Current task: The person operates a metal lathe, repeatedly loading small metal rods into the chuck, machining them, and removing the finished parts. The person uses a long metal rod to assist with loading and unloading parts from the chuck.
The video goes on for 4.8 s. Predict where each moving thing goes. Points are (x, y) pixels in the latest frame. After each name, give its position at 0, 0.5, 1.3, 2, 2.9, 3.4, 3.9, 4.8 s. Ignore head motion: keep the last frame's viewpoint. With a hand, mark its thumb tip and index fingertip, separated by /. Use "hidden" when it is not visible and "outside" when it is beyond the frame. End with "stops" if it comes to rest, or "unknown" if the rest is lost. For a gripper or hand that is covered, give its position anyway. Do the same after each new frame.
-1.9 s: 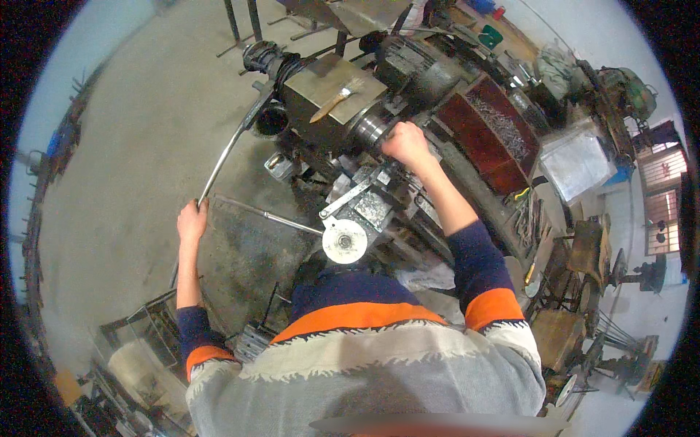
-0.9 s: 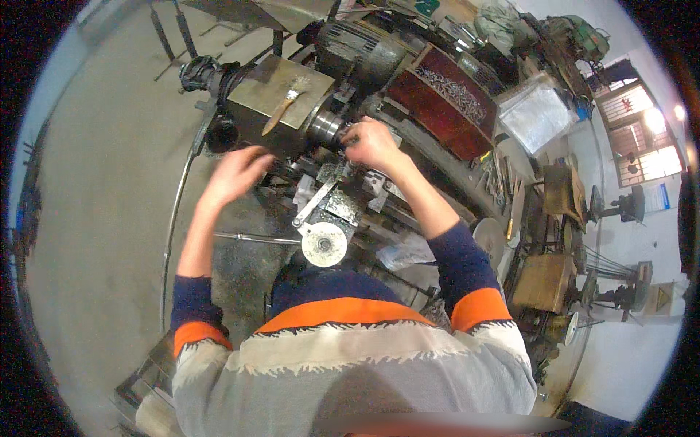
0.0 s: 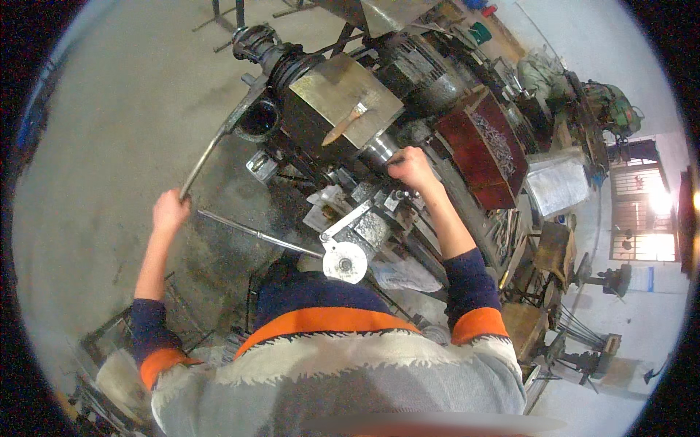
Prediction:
long steel collet lever: (201, 164) (170, 121) (180, 128) stops
feed lever with brass disc: (330, 258) (330, 258) (330, 258) (329, 252) (330, 251) (318, 247) (326, 245) (341, 251)
lathe carriage with tool block: (385, 208) (385, 208) (385, 208) (407, 189) (411, 189) (406, 184) (412, 184) (407, 188)
left hand: (182, 199)/(175, 197) (145, 137)/(143, 131) (260, 154)/(258, 149) (237, 212)/(236, 219) (244, 211)/(249, 211) (238, 202)/(240, 204) (250, 202)/(251, 204) (300, 166)/(300, 169)
right hand: (392, 169)/(392, 165) (392, 163)/(391, 154) (486, 286)/(488, 280) (488, 331)/(489, 332) (472, 334)/(472, 337) (475, 335)/(474, 338) (481, 334)/(480, 338) (461, 343)/(461, 342)

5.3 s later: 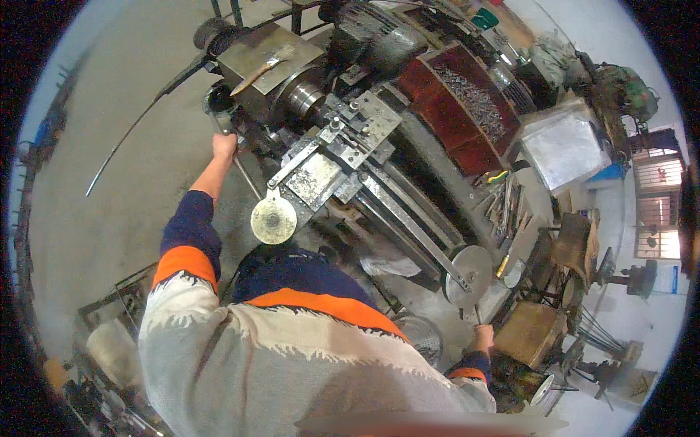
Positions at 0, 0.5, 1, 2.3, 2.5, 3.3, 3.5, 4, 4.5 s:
long steel collet lever: (133, 126) (133, 126) (133, 126) (167, 131) (160, 137) (168, 115) (180, 106) (201, 111) (188, 105)
small metal rod: (325, 109) (325, 109) (325, 109) (330, 114) (347, 139) (480, 99) hidden hidden hidden
left hand: (234, 136)/(234, 139) (214, 125)/(211, 121) (240, 125)/(231, 127) (154, 164)/(146, 164) (152, 166)/(143, 165) (150, 161)/(144, 163) (157, 159)/(150, 158) (181, 168)/(174, 169) (166, 162)/(159, 160)
right hand: (477, 326)/(479, 331) (441, 325)/(454, 326) (394, 318)/(401, 318) (314, 124)/(321, 112) (342, 174)/(339, 143) (486, 126)/(500, 98) (414, 186)/(423, 164) (423, 328)/(428, 328) (420, 314)/(421, 315)

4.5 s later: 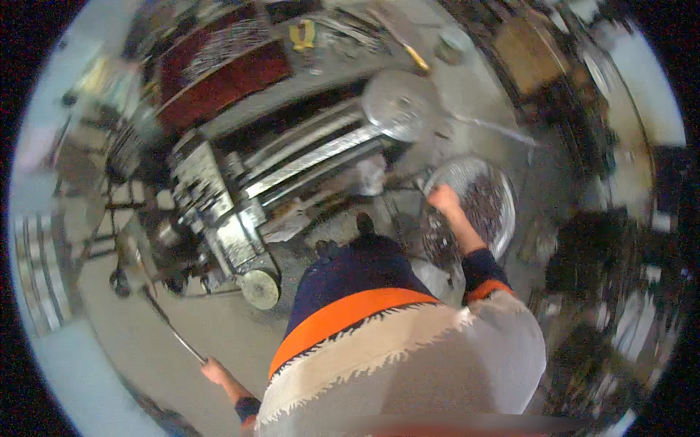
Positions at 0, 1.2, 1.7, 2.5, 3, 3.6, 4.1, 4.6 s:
long steel collet lever: (175, 331) (189, 364) (189, 364) (194, 355) (182, 355) (174, 349) stops
handful of small metal rods: (434, 194) (225, 307) (200, 324) hidden hidden hidden hidden (209, 309)
small metal rod: hidden (247, 262) (222, 278) (195, 234) (198, 234) (202, 233) (194, 226) (194, 226)
left hand: (210, 358)/(208, 361) (216, 300)/(230, 301) (199, 329)/(200, 324) (213, 375)/(210, 376) (197, 382)/(195, 380) (180, 376)/(178, 375) (180, 370)/(176, 369) (195, 304)/(202, 304)
right hand: (431, 195)/(435, 192) (241, 312)/(223, 309) (215, 316)/(206, 316) (190, 268)/(186, 263) (185, 272)/(181, 265) (185, 269)/(180, 265) (184, 251)/(171, 244) (248, 61)/(235, 49)

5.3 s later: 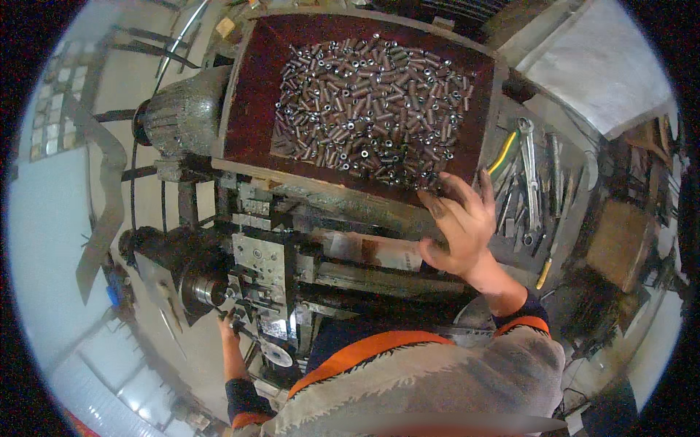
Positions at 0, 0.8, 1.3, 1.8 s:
left hand: (229, 312)/(225, 308) (228, 331)/(223, 325) (195, 321)/(202, 316) (209, 285)/(207, 280)
right hand: (429, 235)/(428, 194) (405, 293)/(402, 278) (369, 385)/(364, 386) (363, 414)/(367, 409)

